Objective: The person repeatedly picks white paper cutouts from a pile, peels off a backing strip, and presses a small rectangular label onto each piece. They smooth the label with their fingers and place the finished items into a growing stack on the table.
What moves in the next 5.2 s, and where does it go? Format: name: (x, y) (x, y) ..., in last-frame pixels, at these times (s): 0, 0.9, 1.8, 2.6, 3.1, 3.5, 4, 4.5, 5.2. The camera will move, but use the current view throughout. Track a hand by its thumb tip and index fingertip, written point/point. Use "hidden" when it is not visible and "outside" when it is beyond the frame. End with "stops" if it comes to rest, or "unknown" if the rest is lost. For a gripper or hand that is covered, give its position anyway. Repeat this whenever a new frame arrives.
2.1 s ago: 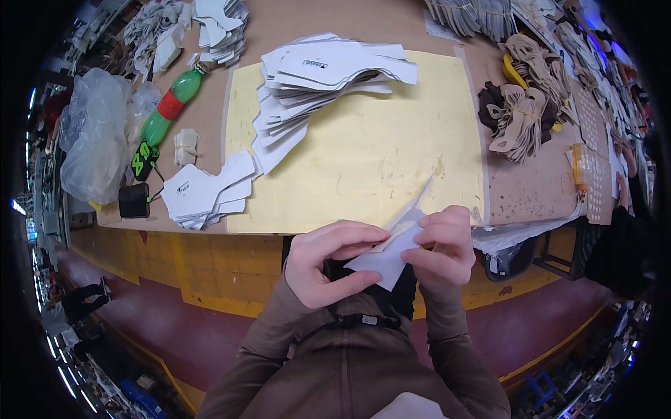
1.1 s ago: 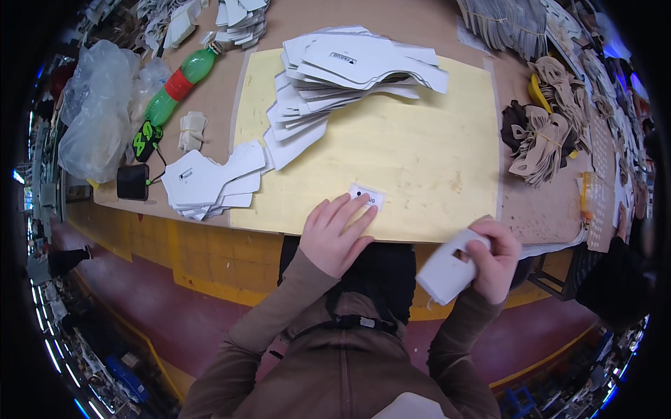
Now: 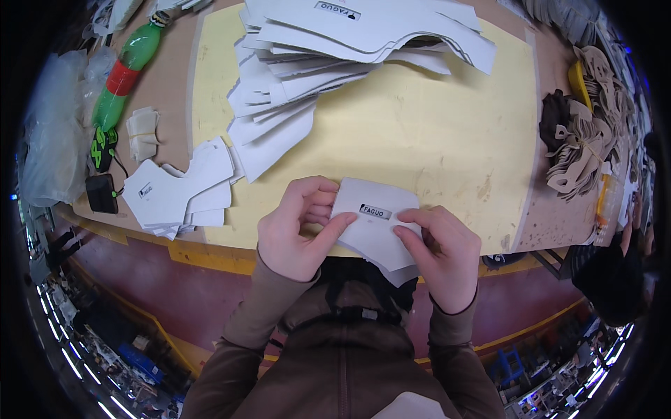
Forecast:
left hand: (348, 217)/(327, 186) (345, 215)/(328, 191) (345, 215)/(329, 192) (347, 213)/(332, 193) (346, 214)/(340, 204) (345, 216)/(341, 202) (338, 253)/(362, 224) (353, 248)/(366, 227) (347, 261)/(365, 223)

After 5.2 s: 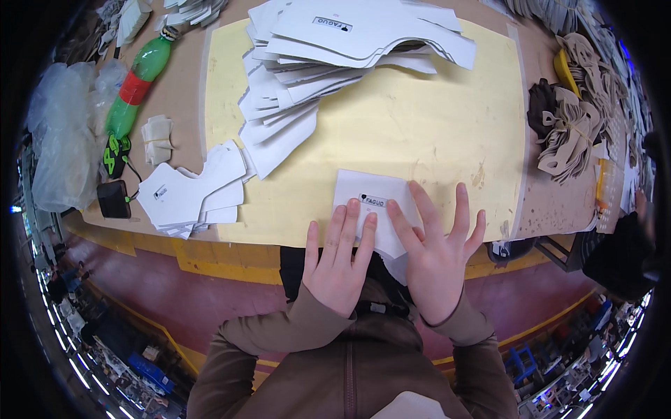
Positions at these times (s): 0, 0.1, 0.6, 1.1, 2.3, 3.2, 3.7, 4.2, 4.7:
white shaped cutout with slot: (380, 219) (378, 218) (379, 216) (391, 249) (384, 207) (399, 187) (408, 195) (418, 192) (414, 181)
small rectangular FAGUO label: (373, 201) (373, 201) (372, 200) (439, 275) (418, 202) (429, 189) (429, 190) (438, 179) hidden
left hand: (353, 254)/(368, 217) (355, 254)/(371, 217) (340, 222)/(318, 184) (407, 331)/(429, 323) (330, 211)/(325, 182) (391, 215)/(399, 203) (393, 206)/(404, 178) (406, 206)/(415, 165) (402, 209)/(409, 164)
right hand: (419, 237)/(392, 209) (413, 242)/(387, 215) (421, 254)/(419, 231) (433, 310)/(436, 288) (376, 222)/(395, 181) (438, 200)/(454, 171) (427, 219)/(431, 205) (452, 211)/(458, 194) (404, 207)/(429, 167)

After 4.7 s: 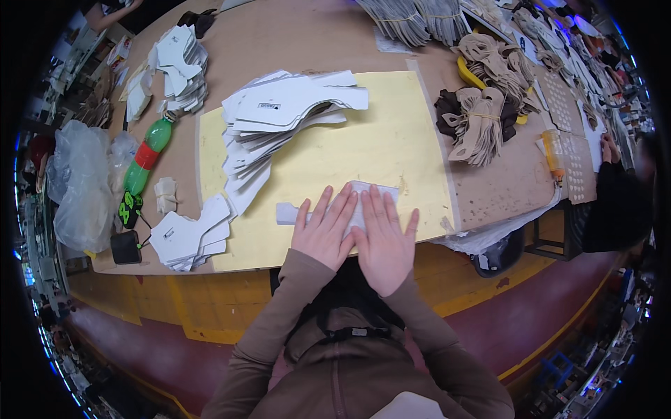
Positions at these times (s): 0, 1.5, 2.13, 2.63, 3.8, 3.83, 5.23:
white shaped cutout with slot: (359, 207) (352, 212) (349, 215) (350, 214) (362, 231) (364, 231) (339, 223)
small rectangular FAGUO label: hidden (368, 199) (364, 202) (364, 201) (364, 216) (364, 217) hidden
left hand: (355, 232)/(351, 195) (340, 246)/(344, 228) (340, 254)/(345, 237) (339, 248)/(342, 235) (349, 272)/(355, 264) (348, 273)/(353, 265) (339, 249)/(333, 218)
right hand: (355, 229)/(367, 193) (391, 231)/(390, 210) (365, 274)/(362, 267) (350, 275)/(346, 264) (358, 270)/(363, 268) (357, 271)/(363, 270) (345, 252)/(347, 225)

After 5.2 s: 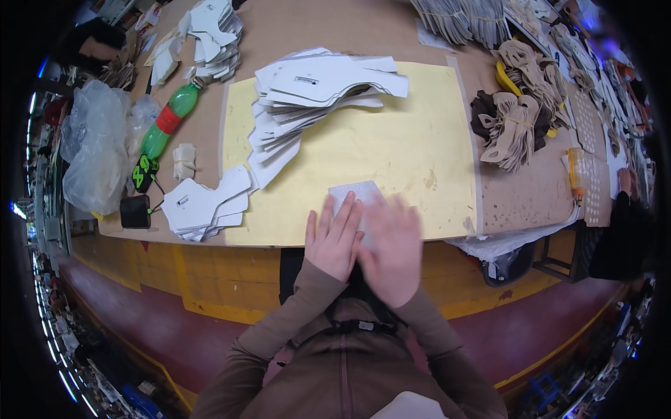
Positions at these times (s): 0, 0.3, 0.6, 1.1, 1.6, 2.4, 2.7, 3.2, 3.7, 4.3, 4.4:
white shaped cutout with slot: (362, 209) (366, 219) (378, 219) (380, 218) (380, 221) (364, 208) (359, 204) (362, 210) (364, 205) stops
left hand: (358, 236)/(356, 203) (363, 238)/(358, 202) (365, 236)/(363, 201) (361, 239)/(371, 208) (366, 243)/(377, 217) (357, 248)/(364, 226) (350, 250)/(360, 235) (356, 247)/(358, 238) (358, 232)/(360, 222) (360, 232)/(361, 219) (359, 232)/(363, 216)
right hand: (364, 240)/(370, 213) (375, 226)/(369, 195) (429, 202)/(436, 169) (447, 235)/(448, 210) (422, 233)/(423, 216) (388, 236)/(392, 232) (380, 239)/(382, 237) (371, 246)/(373, 242) (388, 235)/(394, 233) (384, 228)/(393, 229) (384, 228)/(393, 229)

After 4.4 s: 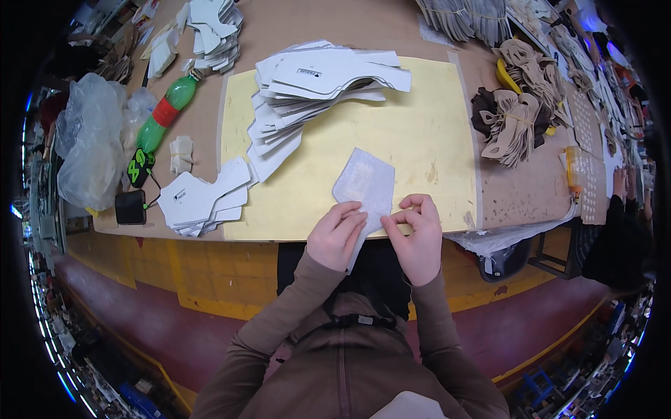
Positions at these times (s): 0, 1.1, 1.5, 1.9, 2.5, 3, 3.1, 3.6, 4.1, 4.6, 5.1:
white shaped cutout with slot: (365, 196) (374, 199) (382, 206) (377, 211) (346, 247) (310, 262) (228, 222) (216, 188) (179, 204) stops
small rectangular FAGUO label: (358, 178) (365, 180) (380, 189) (387, 198) hidden hidden hidden (237, 162) (178, 182) stops
left hand: (359, 226)/(364, 210) (362, 234)/(378, 218) (355, 237)/(374, 230) (368, 244)/(385, 227) (358, 247)/(364, 232) (325, 234)/(323, 222) (254, 218)/(253, 207) (245, 194)/(212, 173) (184, 209)/(173, 205) (332, 300)/(335, 287) (315, 262)/(312, 249)
right hand: (385, 222)/(394, 223) (397, 221)/(402, 218) (398, 239)/(385, 224) (395, 239)/(386, 233) (382, 239)/(380, 235) (359, 238)/(349, 228) (365, 236)/(352, 225) (313, 110)/(307, 88) (319, 109)/(314, 90) (386, 301)/(388, 297) (400, 306)/(400, 304)

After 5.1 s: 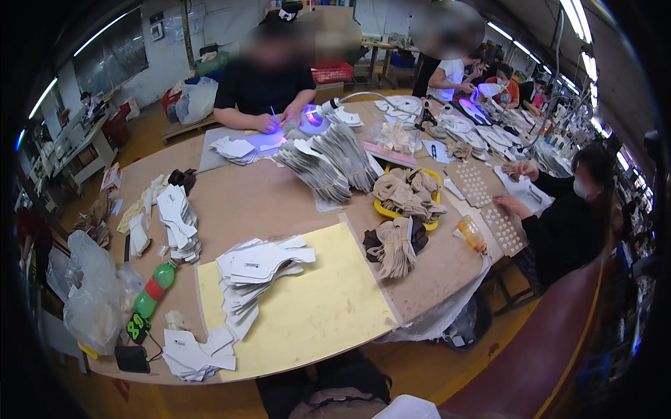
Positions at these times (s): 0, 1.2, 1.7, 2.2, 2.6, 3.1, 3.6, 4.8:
white shaped cutout with logo: (263, 261) (263, 261) (263, 261) (263, 261) (263, 261) (263, 261) (263, 261) (286, 298)
left hand: (298, 392)/(292, 383) (289, 372)/(282, 365) (305, 408)/(297, 403) (320, 402)/(323, 386) (324, 406)/(325, 386) (342, 410)/(333, 388) (319, 394)/(315, 387) (297, 378)/(307, 364)
right hand: (386, 403)/(385, 403) (382, 416)/(383, 416) (362, 407)/(372, 406) (341, 391)/(337, 390) (338, 386)/(331, 391) (351, 389)/(348, 394) (339, 380)/(349, 382) (308, 296)/(302, 300)

